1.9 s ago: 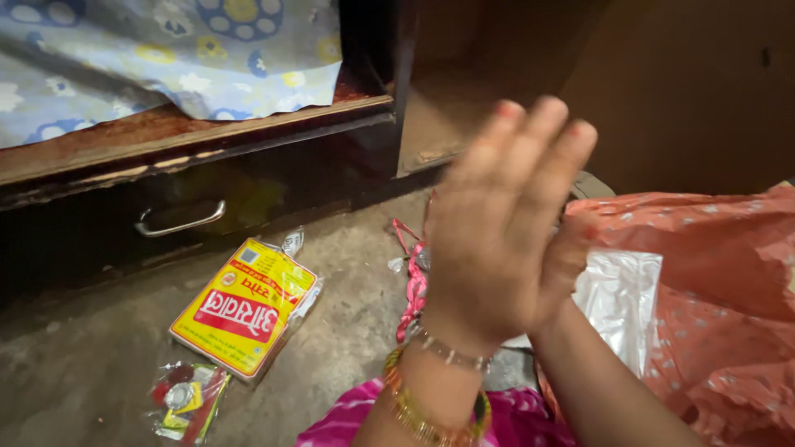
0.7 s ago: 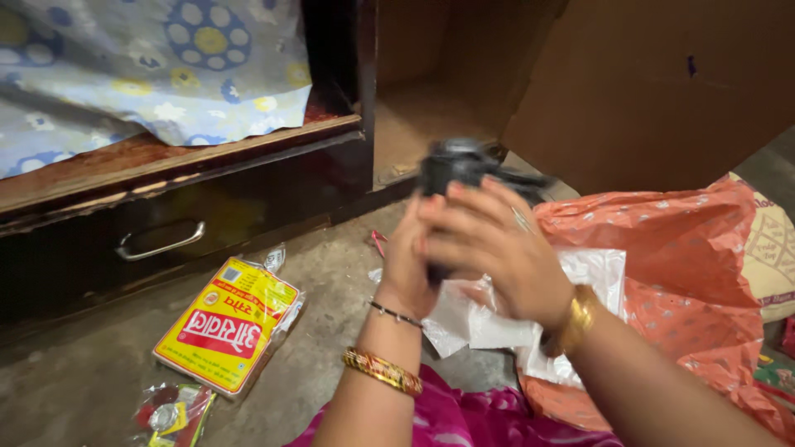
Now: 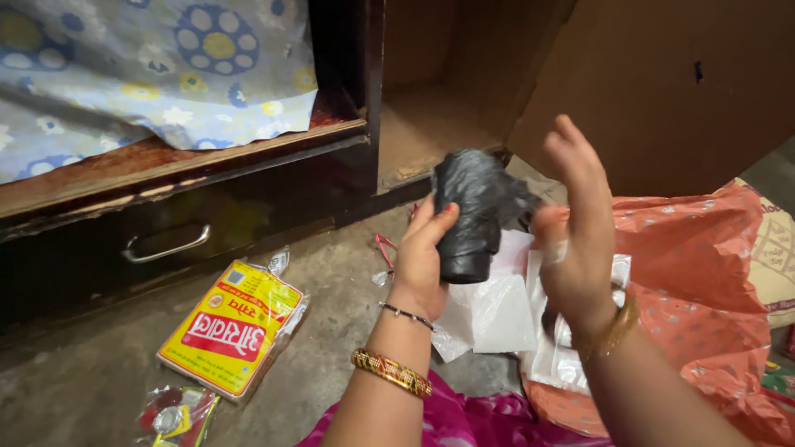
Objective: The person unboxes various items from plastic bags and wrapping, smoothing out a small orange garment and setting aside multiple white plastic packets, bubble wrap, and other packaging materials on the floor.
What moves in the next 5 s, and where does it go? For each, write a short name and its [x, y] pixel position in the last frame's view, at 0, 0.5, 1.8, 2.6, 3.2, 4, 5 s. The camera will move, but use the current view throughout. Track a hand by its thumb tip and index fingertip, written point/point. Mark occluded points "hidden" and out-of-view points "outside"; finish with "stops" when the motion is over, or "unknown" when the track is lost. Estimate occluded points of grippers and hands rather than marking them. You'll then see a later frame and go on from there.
black plastic bag roll: [472, 214] [454, 224] [502, 223] [483, 218] [638, 324] [630, 354] [641, 343]
left hand: [457, 210]/[466, 181] [451, 217]/[463, 188] [476, 225]/[496, 196] [469, 223]/[461, 191] [499, 293]/[491, 264] [487, 289]/[479, 262] [242, 206]/[237, 188]
right hand: [548, 213]/[551, 159] [479, 272]/[465, 213] [545, 166]/[549, 131] [513, 213]/[532, 174] [631, 304]/[622, 289] [624, 322]/[656, 292] [401, 275]/[386, 251]

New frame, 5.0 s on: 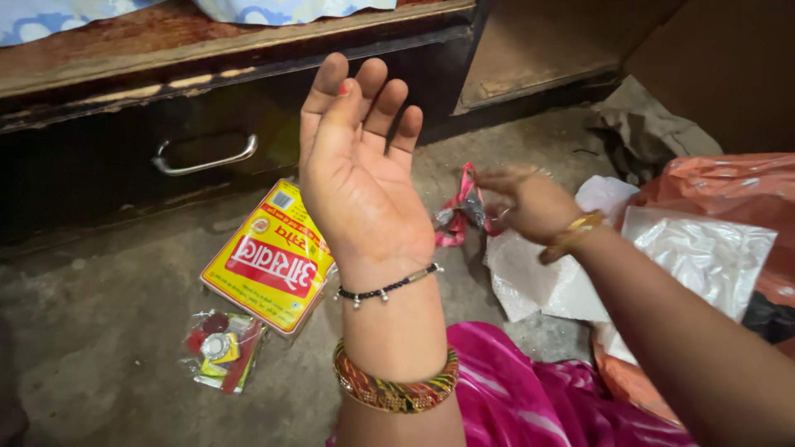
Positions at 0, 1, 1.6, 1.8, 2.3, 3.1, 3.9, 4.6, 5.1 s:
pink ribbon: [462, 209] outside outside outside outside hidden hidden hidden hidden
small clear pouch of dark pieces: [466, 214] [466, 214] [466, 214] [466, 214] [466, 214] hidden [481, 214] [668, 190] [752, 229]
left hand: [346, 91]/[335, 63] [633, 254]/[654, 176] outside outside outside [741, 175]/[716, 110] [452, 91]/[438, 70] [607, 174]/[644, 121] [788, 334]/outside
right hand: [489, 212]/[474, 181] outside outside outside outside outside [489, 214]/[483, 205] [699, 231]/[651, 196] [755, 274]/[723, 213]

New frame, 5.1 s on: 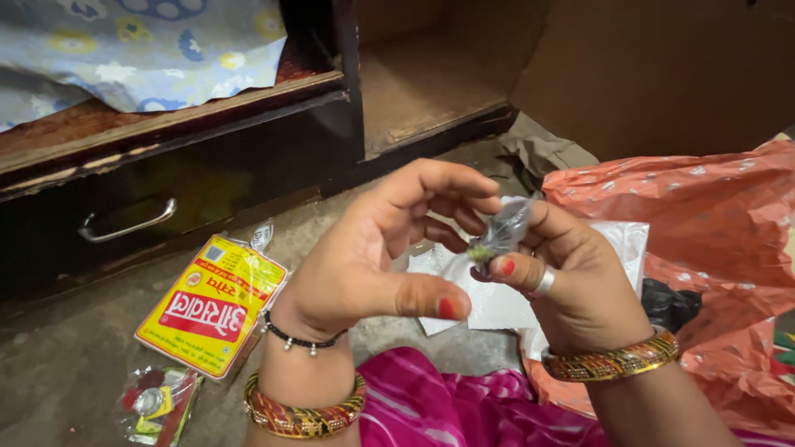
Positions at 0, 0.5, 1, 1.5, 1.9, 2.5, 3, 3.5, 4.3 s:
small clear pouch of dark pieces: [507, 227] [469, 244] [457, 246] [472, 254] [494, 235] [502, 235] [510, 222] [504, 239] [561, 211]
left hand: [461, 303]/[476, 193] [462, 238]/[453, 190] [453, 227]/[441, 177] [460, 235]/[443, 163] [473, 244]/[456, 143] [466, 222]/[467, 147] [476, 243]/[466, 133] [476, 218]/[477, 128] [474, 213]/[475, 167]
right hand: [502, 262]/[493, 218] [503, 289]/[484, 231] [498, 280]/[480, 221] [509, 272]/[493, 239] [521, 259]/[503, 232] [535, 257]/[528, 248] [546, 251]/[551, 196] [556, 249]/[549, 234] [613, 191]/[583, 197]

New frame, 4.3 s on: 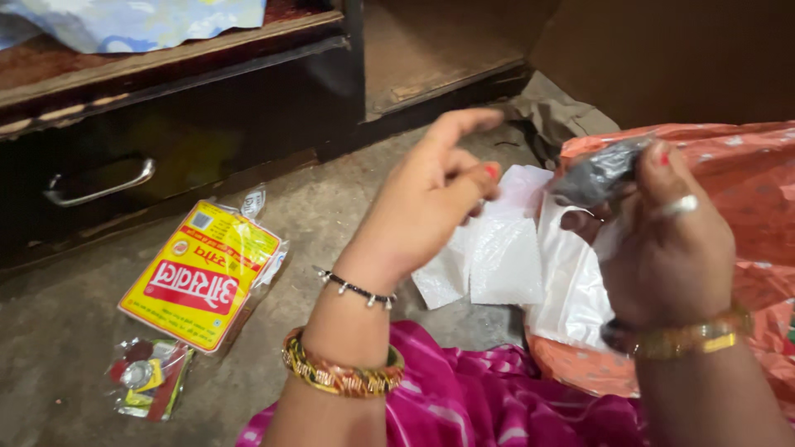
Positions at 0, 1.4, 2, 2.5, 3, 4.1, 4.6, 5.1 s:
small clear pouch of dark pieces: [600, 173] hidden [490, 253] [491, 243] stops
stack of clear plastic bags: [574, 273] [574, 273] [574, 273] [574, 273] [568, 274] [551, 274] [547, 267] [566, 276]
left hand: [498, 171]/[502, 116] [525, 192]/[513, 137] [500, 272]/[502, 239] [565, 299]/[548, 242] [555, 278]/[528, 236] [537, 278]/[497, 224] [525, 266]/[486, 228] [555, 285]/[522, 227]
right hand: [666, 151]/[626, 157] [559, 104]/[466, 122] [724, 256]/[704, 237] [634, 248]/[650, 231] [586, 257]/[627, 238] [565, 272]/[565, 263] [624, 248]/[580, 262] [576, 281]/[566, 266]

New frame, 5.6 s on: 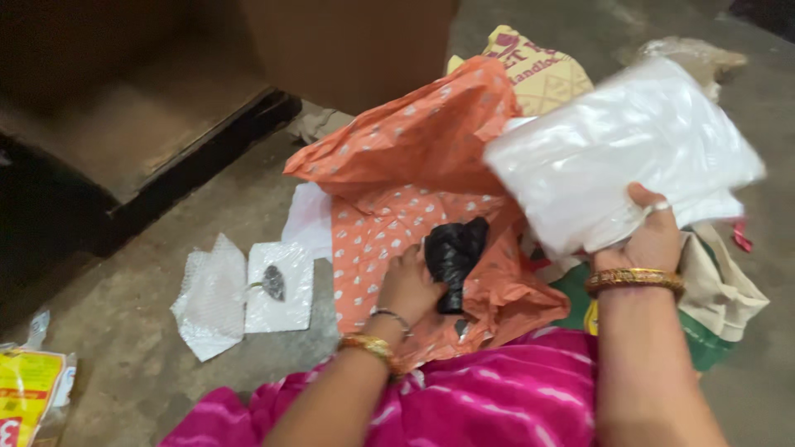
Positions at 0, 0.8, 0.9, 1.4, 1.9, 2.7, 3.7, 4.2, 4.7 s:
black plastic bag roll: [452, 261] [260, 300] [212, 300] stops
stack of clear plastic bags: [625, 159] [593, 166] [589, 168] [616, 221] outside [448, 381] hidden hidden hidden
orange bag with silver hearts: [422, 211] [422, 211] [422, 211] [418, 237] [441, 267] [400, 283] [567, 356] [570, 330] [503, 293]
left hand: [448, 286]/[425, 238] [366, 305]/[339, 262] [445, 340]/[436, 309] [408, 249]/[398, 250] [415, 185]/[415, 173] [471, 349]/[473, 335] [515, 444]/[527, 379] [466, 417]/[512, 372] [369, 272]/[388, 245]
right hand: [630, 187]/[614, 167] [607, 183]/[583, 170] [602, 186]/[581, 174] [668, 222]/[606, 211] [589, 394]/[560, 393] [452, 283]/[442, 269] [450, 192]/[441, 177] [419, 142]/[412, 130] [409, 164]/[404, 152]

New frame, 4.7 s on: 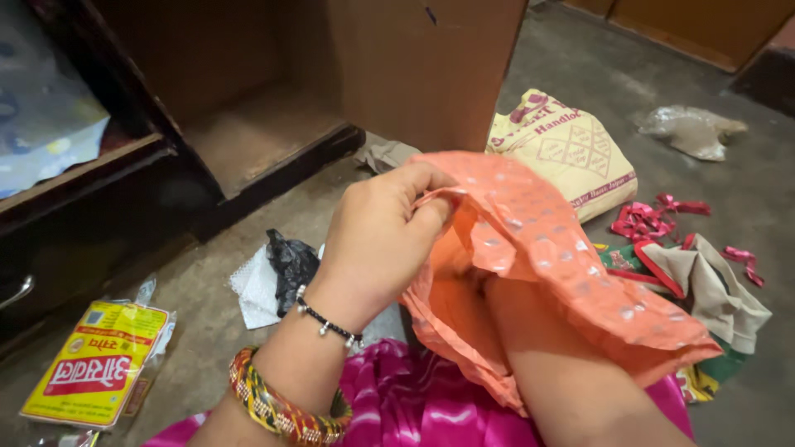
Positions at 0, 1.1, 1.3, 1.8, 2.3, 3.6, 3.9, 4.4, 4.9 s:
orange bag with silver hearts: [528, 255] [512, 262] [522, 265] [502, 268] [473, 275] [495, 268] [489, 277] stops
left hand: [445, 194]/[454, 186] [424, 182]/[432, 172] [409, 174]/[418, 166] [419, 165]/[421, 159] [384, 264]/[400, 211] [381, 254]/[395, 207] [369, 286]/[363, 214] [248, 272]/[229, 263] [278, 292]/[247, 282]
right hand: [457, 176]/[454, 166] [406, 237]/[404, 223] [432, 269]/[434, 249] [447, 276]/[440, 244] [487, 241]/[480, 203] [457, 383]/[420, 336] [420, 259]/[360, 212] [287, 191]/[306, 187] [373, 276]/[393, 261]

